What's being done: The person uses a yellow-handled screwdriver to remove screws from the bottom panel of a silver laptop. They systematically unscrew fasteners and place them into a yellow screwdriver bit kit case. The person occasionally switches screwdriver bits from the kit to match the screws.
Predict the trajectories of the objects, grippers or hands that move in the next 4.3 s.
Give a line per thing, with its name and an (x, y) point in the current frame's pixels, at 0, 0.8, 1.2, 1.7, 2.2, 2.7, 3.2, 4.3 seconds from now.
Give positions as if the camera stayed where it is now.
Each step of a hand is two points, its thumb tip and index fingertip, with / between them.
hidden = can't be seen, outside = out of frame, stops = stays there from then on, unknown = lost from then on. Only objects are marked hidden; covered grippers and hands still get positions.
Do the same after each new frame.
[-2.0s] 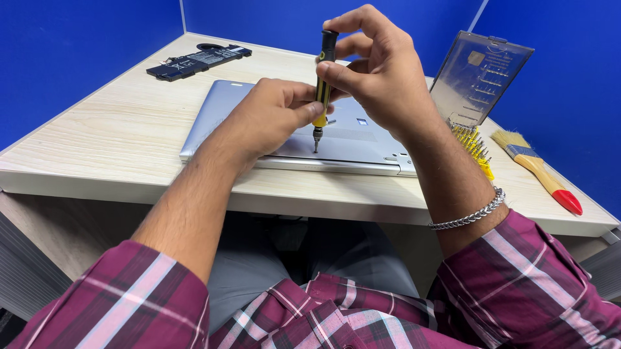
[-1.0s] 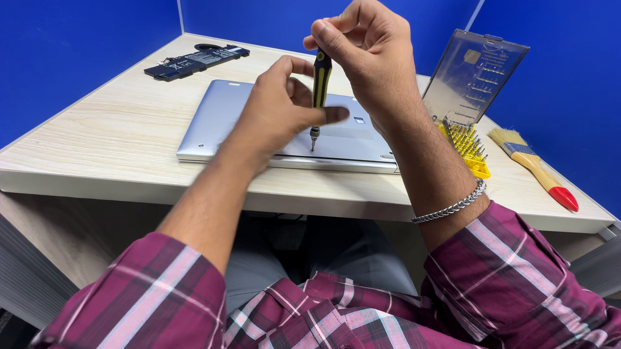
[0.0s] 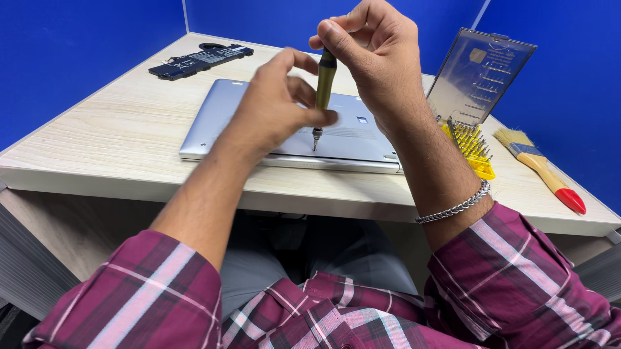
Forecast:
left hand: (337, 121)/(318, 73) (326, 121)/(320, 76) (328, 112)/(321, 74) (327, 114)/(325, 81) (327, 113)/(324, 81) (320, 105)/(329, 81) (320, 110)/(326, 85) (332, 103)/(327, 69)
right hand: (326, 28)/(337, 33) (325, 43)/(333, 35) (328, 34)/(333, 26) (326, 37)/(334, 29) (328, 36)/(333, 28) (324, 38)/(332, 30) (325, 38)/(332, 33) (322, 42)/(326, 33)

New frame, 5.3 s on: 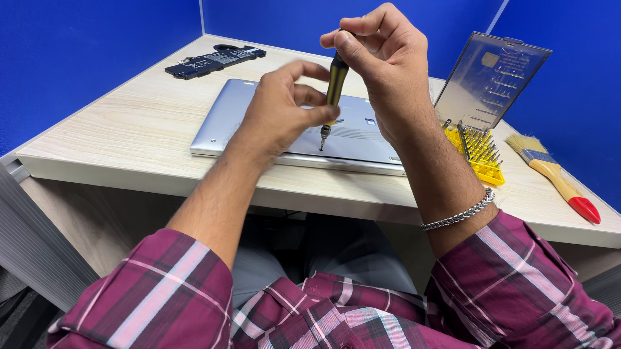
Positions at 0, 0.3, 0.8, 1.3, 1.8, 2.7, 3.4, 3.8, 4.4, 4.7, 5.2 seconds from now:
yellow and black screwdriver: (334, 89) (332, 89) (332, 89) (332, 82) (334, 79) (329, 80) (326, 77) (331, 80) stops
left hand: (339, 114)/(334, 78) (340, 121)/(319, 78) (336, 113)/(330, 80) (347, 107)/(334, 72) (338, 103)/(336, 82) (338, 99)/(334, 69) (345, 106)/(329, 79) (333, 91)/(329, 62) (329, 98)/(333, 70) (335, 89)/(337, 64) (343, 116)/(327, 90)
right hand: (339, 38)/(347, 30) (338, 39)/(346, 31) (334, 43)/(339, 29) (324, 54)/(340, 25) (328, 54)/(345, 22) (323, 64)/(337, 17) (319, 73)/(334, 12) (322, 61)/(339, 18) (325, 68)/(339, 15) (333, 46)/(338, 28) (325, 68)/(328, 64)

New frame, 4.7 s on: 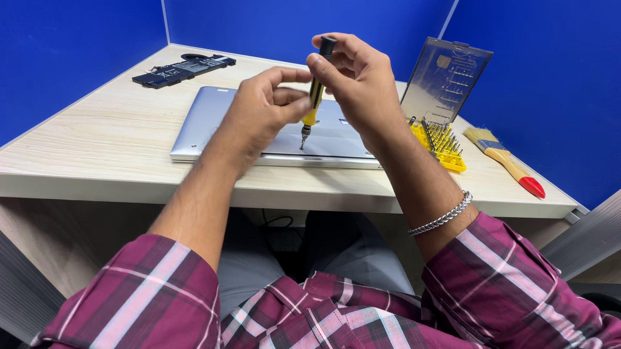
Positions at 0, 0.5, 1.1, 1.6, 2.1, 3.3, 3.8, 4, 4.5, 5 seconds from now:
yellow and black screwdriver: (315, 92) (311, 91) (353, 92) (339, 104) (343, 106) (343, 110) (350, 96) (358, 92) (324, 92) (320, 94)
small metal screwdriver bit: (302, 143) (301, 144) (326, 134) (315, 143) hidden (313, 142) (322, 138) (326, 136) (306, 144) (305, 145)
left hand: (315, 101)/(315, 77) (324, 126)/(306, 102) (283, 145)/(291, 142) (302, 155)/(292, 148) (309, 158)/(287, 152) (289, 141)/(285, 145) (302, 147)/(299, 149) (296, 148)/(301, 145) (309, 133)/(314, 131) (311, 135)/(315, 128)
right hand: (310, 60)/(313, 44) (304, 81)/(306, 77) (354, 69)/(349, 81) (341, 85)/(339, 100) (347, 89)/(342, 104) (350, 90)/(344, 105) (358, 80)/(353, 86) (361, 76)/(357, 75) (322, 80)/(324, 74) (318, 82)/(316, 74)

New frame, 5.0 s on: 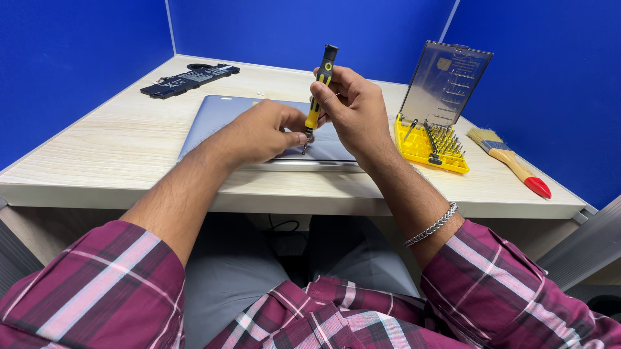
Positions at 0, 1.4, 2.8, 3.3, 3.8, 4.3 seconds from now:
yellow and black screwdriver: (318, 97) (315, 96) (299, 95) (324, 86) (331, 89) (336, 90)
small metal screwdriver bit: (305, 148) (304, 149) (304, 149) (310, 137) (316, 140) (318, 138)
left hand: (310, 138)/(314, 131) (317, 144)/(308, 85) (326, 143)/(308, 122) (300, 154)/(300, 146) (306, 158)/(285, 153) (303, 163)/(283, 154)
right hand: (315, 86)/(314, 77) (304, 91)/(294, 87) (296, 107)/(298, 105) (319, 93)/(319, 97) (327, 95)/(325, 101) (330, 92)/(326, 101)

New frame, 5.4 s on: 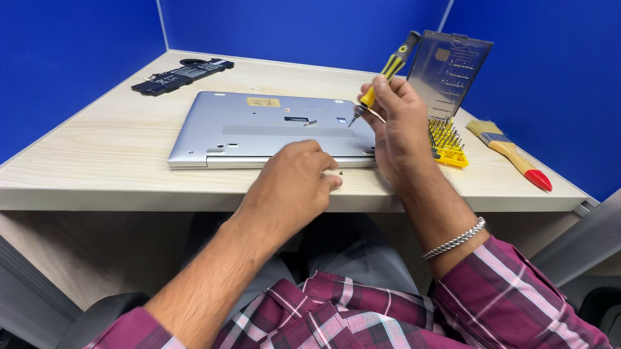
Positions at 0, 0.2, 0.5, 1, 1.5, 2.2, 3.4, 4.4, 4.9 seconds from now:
yellow and black screwdriver: (384, 78) (380, 80) (369, 143) (406, 129) (446, 119) (257, 86) (275, 96) (475, 107) (486, 114)
small metal screwdriver bit: (351, 122) hidden hidden hidden hidden (228, 139) hidden hidden hidden
tiny dark screw: (341, 173) (349, 168) (362, 162) (386, 151) hidden hidden hidden hidden hidden
left hand: (338, 179)/(333, 172) (341, 177)/(329, 173) (341, 170)/(331, 167) (384, 148)/(379, 146) (342, 106)/(341, 102) (189, 150)/(186, 143) (244, 139)/(236, 145) (369, 130)/(370, 124) (411, 144)/(408, 146)
right hand: (383, 78)/(378, 87) (370, 91)/(375, 95) (357, 166)/(356, 168) (391, 148)/(391, 151) (432, 138)/(435, 139) (245, 87)/(263, 45) (265, 98)/(311, 53) (468, 100)/(506, 84) (479, 107)/(522, 92)

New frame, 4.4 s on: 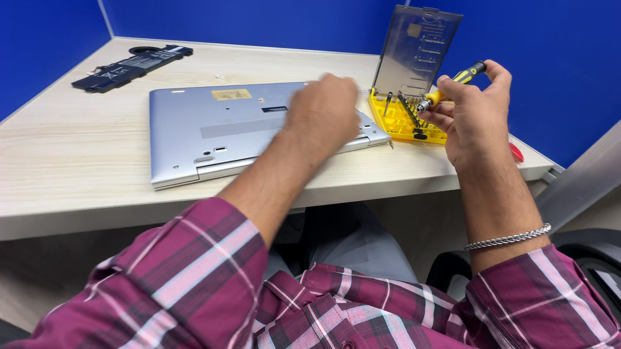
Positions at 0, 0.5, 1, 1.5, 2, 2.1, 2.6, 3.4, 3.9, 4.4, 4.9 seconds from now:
yellow and black screwdriver: (449, 88) (461, 95) (454, 102) (467, 99) (445, 112) (436, 114) (427, 99) (377, 83) (368, 68) (312, 66) (266, 66)
silver laptop: (257, 126) (257, 126) (257, 126) (257, 126) (254, 127) (248, 126) (211, 121) stops
small metal screwdriver bit: (391, 144) hidden hidden hidden hidden hidden hidden hidden (327, 86) (267, 86) (225, 86)
left hand: (341, 118)/(342, 112) (386, 131)/(383, 132) (390, 135)/(390, 131) (383, 136)/(388, 133) (377, 148)/(372, 123) (370, 148)/(367, 124) (337, 108)/(339, 101) (351, 115)/(358, 112) (317, 92)/(318, 88) (261, 88)/(263, 87) (213, 85)/(210, 81)
right hand: (443, 81)/(480, 62) (454, 88)/(496, 71) (447, 96)/(489, 78) (460, 92)/(508, 75) (439, 106)/(479, 89) (430, 108)/(467, 92) (421, 92)/(458, 74) (375, 72)/(410, 68) (367, 62)/(406, 53) (303, 58)/(354, 44) (247, 61)/(305, 35)

